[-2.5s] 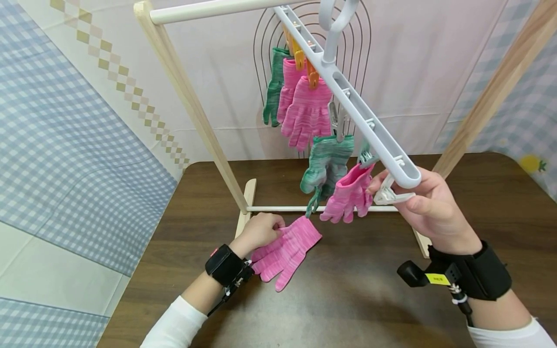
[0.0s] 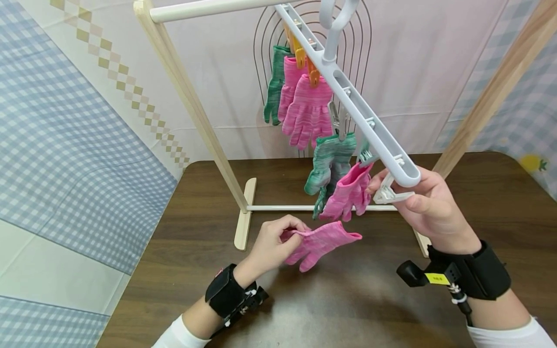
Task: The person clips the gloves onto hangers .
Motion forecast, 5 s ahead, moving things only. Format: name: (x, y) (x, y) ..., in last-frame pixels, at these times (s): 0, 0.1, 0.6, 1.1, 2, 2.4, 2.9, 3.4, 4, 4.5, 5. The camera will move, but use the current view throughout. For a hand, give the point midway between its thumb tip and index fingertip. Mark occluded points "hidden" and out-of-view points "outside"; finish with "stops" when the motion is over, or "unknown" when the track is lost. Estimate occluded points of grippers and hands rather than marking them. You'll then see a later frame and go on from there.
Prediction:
pink knit glove: (321, 243) (322, 242) (329, 239) (331, 237) (339, 235) (343, 233) (347, 229) (347, 226) (347, 223) (346, 222) (356, 222)
left hand: (303, 234) (304, 234) (307, 232) (307, 231) (313, 230) (317, 230) (321, 227) (323, 223) (323, 222) (324, 222) (336, 224)

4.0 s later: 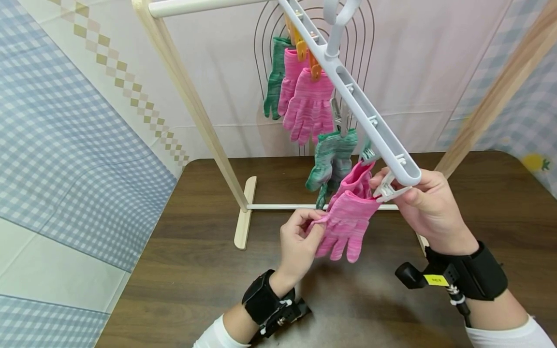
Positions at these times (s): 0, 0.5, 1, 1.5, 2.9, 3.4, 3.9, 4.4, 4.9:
pink knit glove: (349, 221) (349, 220) (359, 221) (364, 221) (412, 222) (394, 217) (406, 216) (411, 202) (424, 188)
pale gray plastic clip hanger: (342, 80) (342, 80) (342, 80) (341, 78) (369, 86) (357, 84) (364, 84) stops
white plastic clothespin: (389, 190) (389, 190) (390, 190) (394, 190) (465, 178) (436, 186) (455, 180) (459, 167) (471, 140)
left hand: (325, 221) (326, 220) (338, 222) (342, 224) (344, 226) (341, 226) (338, 226) stops
right hand: (397, 183) (397, 182) (397, 180) (398, 181) (426, 178) (426, 181) (421, 182) (424, 176) (435, 159)

